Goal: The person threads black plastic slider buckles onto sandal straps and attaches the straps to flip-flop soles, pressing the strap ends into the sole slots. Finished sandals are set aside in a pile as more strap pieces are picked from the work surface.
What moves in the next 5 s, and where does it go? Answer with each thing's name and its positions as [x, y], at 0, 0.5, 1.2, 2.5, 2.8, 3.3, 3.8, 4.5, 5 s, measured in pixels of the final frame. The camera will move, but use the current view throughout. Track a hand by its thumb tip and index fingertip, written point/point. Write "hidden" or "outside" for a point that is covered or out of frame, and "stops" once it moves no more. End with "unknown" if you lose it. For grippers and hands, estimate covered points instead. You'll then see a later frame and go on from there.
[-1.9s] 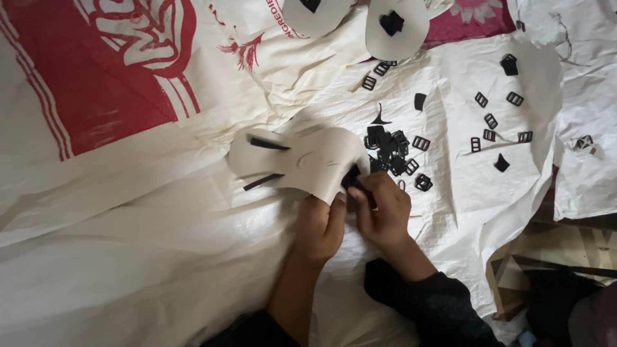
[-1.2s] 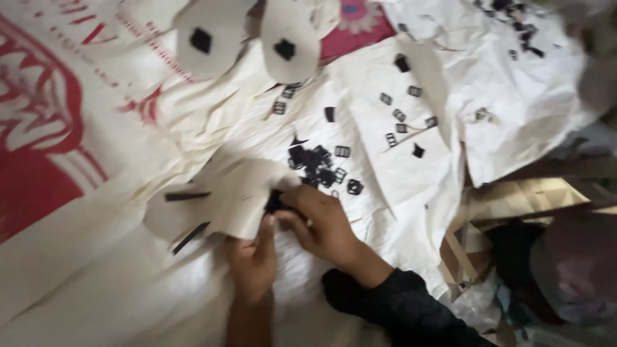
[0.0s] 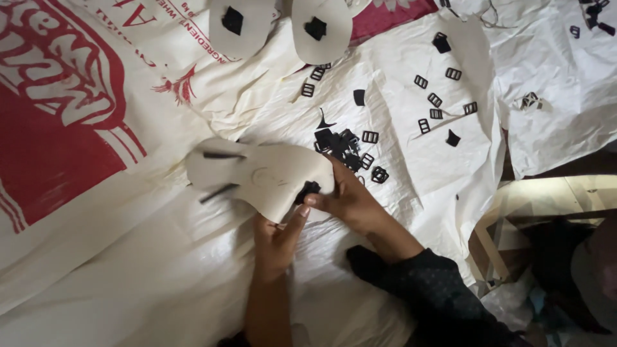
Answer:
beige flip-flop sole with black straps and white underside: [262, 176] [265, 174] [258, 182] [253, 181] [258, 183] [258, 181] [251, 184] [382, 75] [398, 73]
left hand: [305, 208]/[302, 189] [305, 204]/[304, 188] [308, 210]/[309, 193] [305, 202]/[302, 189] [283, 209]/[277, 195] [281, 205]/[275, 190] [267, 200]/[266, 182] [256, 204]/[277, 172] [265, 192]/[281, 173]
right hand: [307, 197]/[305, 161] [306, 195]/[302, 166] [305, 192]/[309, 164] [300, 193]/[301, 169] [318, 175]/[308, 173] [316, 175]/[306, 176] [309, 182]/[298, 178] [392, 147]/[414, 109] [381, 139]/[406, 108]

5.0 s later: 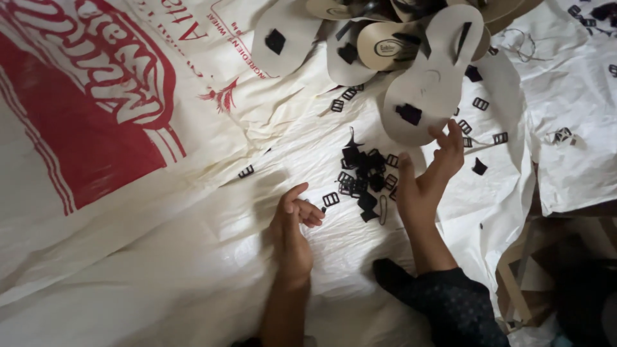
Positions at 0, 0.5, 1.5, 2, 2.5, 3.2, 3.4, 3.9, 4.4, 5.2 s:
left hand: [290, 204]/[305, 187] [304, 200]/[310, 187] [315, 198]/[316, 185] [322, 194]/[319, 183] [326, 209]/[325, 202] [331, 198]/[327, 195] [328, 193]/[323, 190] [322, 183]/[316, 180] [317, 188]/[316, 170] [326, 190]/[327, 175]
right hand: [405, 160]/[431, 131] [356, 178]/[353, 157] [348, 171]/[347, 152] [349, 174]/[349, 155] [344, 183]/[344, 167] [336, 191]/[337, 167] [332, 182]/[333, 161] [330, 189]/[331, 166] stops

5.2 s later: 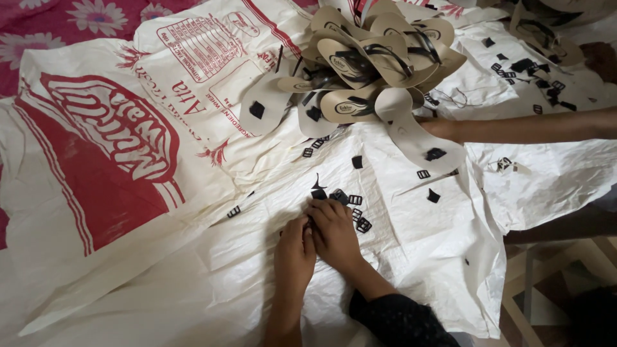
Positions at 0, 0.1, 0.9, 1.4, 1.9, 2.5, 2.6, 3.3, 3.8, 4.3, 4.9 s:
right hand: [311, 230]/[307, 210] [312, 230]/[307, 209] [312, 230]/[307, 209] [311, 229]/[307, 209] [311, 230]/[307, 208] [310, 230]/[306, 209] [310, 230]/[307, 209] [312, 229]/[309, 206] [312, 231]/[308, 209] [321, 212]/[319, 191] [358, 120]/[363, 115]

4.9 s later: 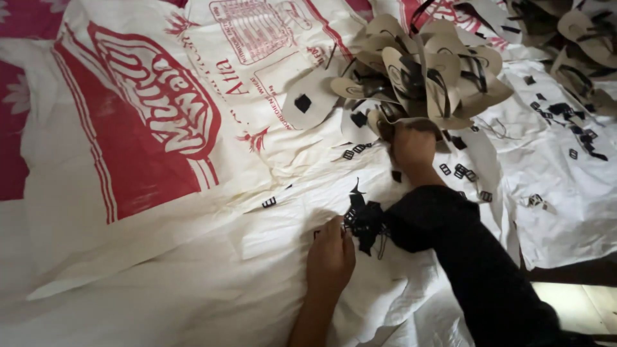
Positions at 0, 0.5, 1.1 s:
beige flip-flop sole with black straps and oval logo: [410, 127] [370, 178] [349, 231]
left hand: [348, 234]/[343, 220] [354, 234]/[345, 213] [305, 230]/[311, 218]
right hand: [396, 136]/[402, 132] [374, 205]/[377, 200] [333, 260]/[328, 243]

